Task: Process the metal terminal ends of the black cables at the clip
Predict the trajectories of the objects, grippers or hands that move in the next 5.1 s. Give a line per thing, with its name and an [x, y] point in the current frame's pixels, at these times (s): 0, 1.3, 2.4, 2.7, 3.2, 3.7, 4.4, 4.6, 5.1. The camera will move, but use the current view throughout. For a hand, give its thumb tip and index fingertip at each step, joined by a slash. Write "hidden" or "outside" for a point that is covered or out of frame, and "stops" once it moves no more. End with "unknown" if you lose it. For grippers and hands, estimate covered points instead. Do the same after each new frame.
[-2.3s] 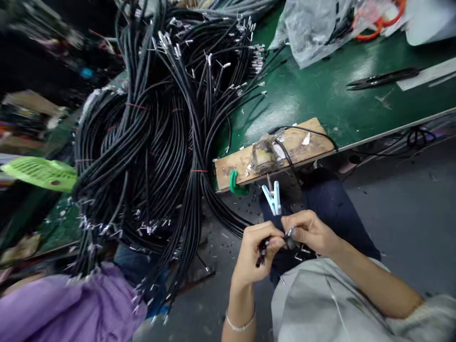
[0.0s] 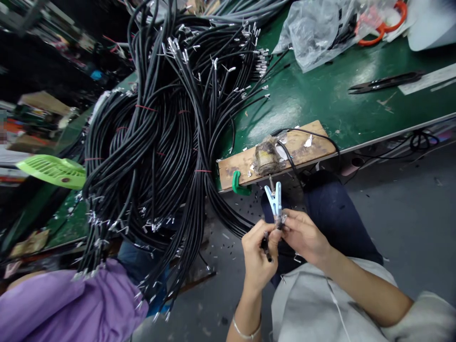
left hand: [277, 229]/[282, 240] [273, 223]/[277, 241] [281, 236]/[282, 252] [273, 228]/[275, 248] [281, 233]/[279, 242] [279, 220]/[278, 227] [276, 242]/[274, 240] [281, 250]/[291, 247] [271, 230]/[280, 232]
right hand: [282, 218]/[280, 224] [284, 231]/[281, 233] [284, 237]/[277, 233] [279, 230]/[284, 241] [281, 191]/[283, 204] [277, 182]/[265, 198] [281, 241]/[281, 249] [279, 239]/[286, 250] [275, 186]/[272, 199]

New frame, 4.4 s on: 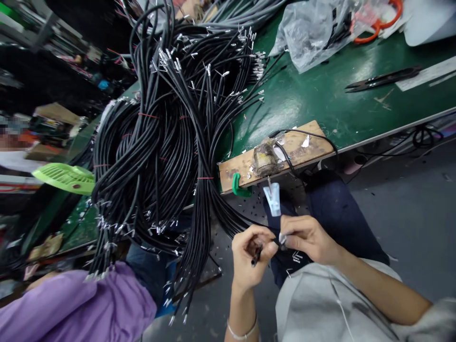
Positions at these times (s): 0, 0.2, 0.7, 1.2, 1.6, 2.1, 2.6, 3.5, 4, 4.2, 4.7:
left hand: [275, 242]/[274, 241] [281, 251]/[291, 247] [271, 231]/[279, 233] [276, 227]/[286, 226] [276, 231]/[288, 227] [284, 236]/[282, 239] [284, 235]/[284, 234] [287, 231]/[290, 241] [283, 230]/[286, 252] [290, 234]/[282, 248] [278, 229]/[281, 241]
right hand: [280, 242]/[281, 250] [279, 240]/[286, 250] [273, 188]/[271, 200] [277, 183]/[265, 202] [289, 183]/[277, 197] [285, 241]/[284, 233] [287, 221]/[286, 232] [290, 223]/[288, 208] [287, 228]/[283, 223] [282, 219]/[290, 226] [289, 232]/[291, 222]

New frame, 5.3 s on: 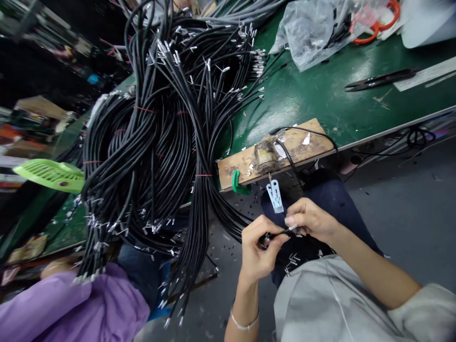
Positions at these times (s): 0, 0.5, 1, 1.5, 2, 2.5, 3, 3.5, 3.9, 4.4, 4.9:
left hand: [288, 233]/[286, 239] [276, 224]/[274, 229] [279, 224]/[278, 229] [286, 233]/[292, 229] [284, 233]/[287, 233] [281, 225]/[282, 228] [278, 223]/[279, 249] [278, 224]/[283, 242] [275, 224]/[280, 240] [285, 235]/[283, 243] [276, 231]/[273, 234]
right hand: [283, 221]/[295, 228] [268, 183]/[281, 200] [287, 169]/[298, 193] [290, 238]/[293, 232] [282, 230]/[281, 224] [285, 214]/[284, 222] [279, 226]/[282, 225] [284, 221]/[283, 223] [285, 220]/[285, 226] [288, 227]/[290, 242] [266, 189]/[274, 204]

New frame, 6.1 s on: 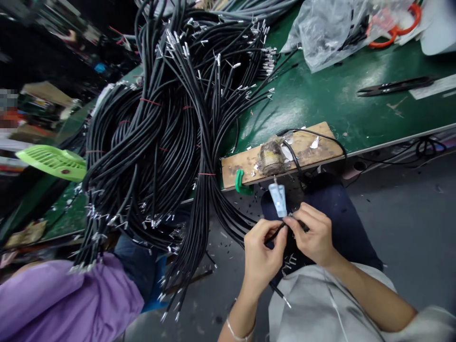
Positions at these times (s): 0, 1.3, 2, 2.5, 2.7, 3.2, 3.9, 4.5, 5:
left hand: [285, 229]/[286, 229] [291, 234]/[290, 242] [282, 236]/[285, 239] [281, 235]/[288, 236] [282, 233]/[286, 234] [283, 233]/[289, 232] [283, 229]/[284, 248] [283, 238]/[282, 242] [278, 224]/[279, 229]
right hand: [286, 217]/[290, 232] [289, 225]/[291, 231] [294, 209]/[300, 213] [297, 233]/[289, 224] [297, 232]/[298, 236] [295, 225]/[297, 239] [287, 233]/[289, 244] [283, 212]/[291, 226] [283, 186]/[271, 201]

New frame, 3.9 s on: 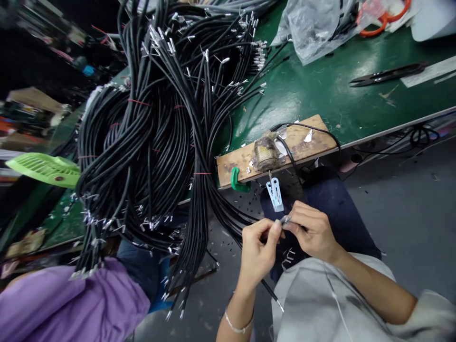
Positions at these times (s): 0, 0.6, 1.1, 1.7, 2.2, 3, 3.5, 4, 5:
tied bundle of black cables: [202, 174] [201, 174] [201, 171] [201, 173] [200, 176] [200, 173] [187, 191] [202, 171] [209, 173]
left hand: [280, 223]/[282, 241] [280, 232]/[280, 236] [274, 219]/[276, 224] [276, 228]/[276, 232] [234, 236]/[209, 231] [277, 271]/[272, 240] [277, 296]/[273, 254] [267, 258]/[269, 240] [228, 242]/[216, 236]
right hand: [283, 226]/[286, 237] [279, 207]/[288, 220] [277, 181]/[266, 196] [293, 186]/[282, 198] [294, 211]/[288, 211] [302, 251]/[300, 243] [301, 278]/[304, 279] [313, 268]/[305, 263] [218, 178]/[205, 185]

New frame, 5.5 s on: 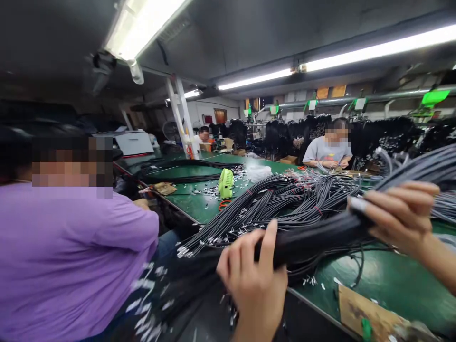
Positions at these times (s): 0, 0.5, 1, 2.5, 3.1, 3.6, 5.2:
tied bundle of black cables: [342, 231] [316, 217] [317, 217] [306, 295] stops
curved bundle of black cables: hidden hidden [295, 185] [309, 256] [323, 264] [315, 261] [319, 277]
left hand: [277, 245]/[278, 223] [306, 246]/[294, 225] [307, 249]/[295, 227] unknown
right hand: [365, 215]/[351, 206] [291, 193]/[291, 190] [295, 183]/[293, 180] [325, 285]/[328, 269] outside outside [336, 282]/[343, 274]

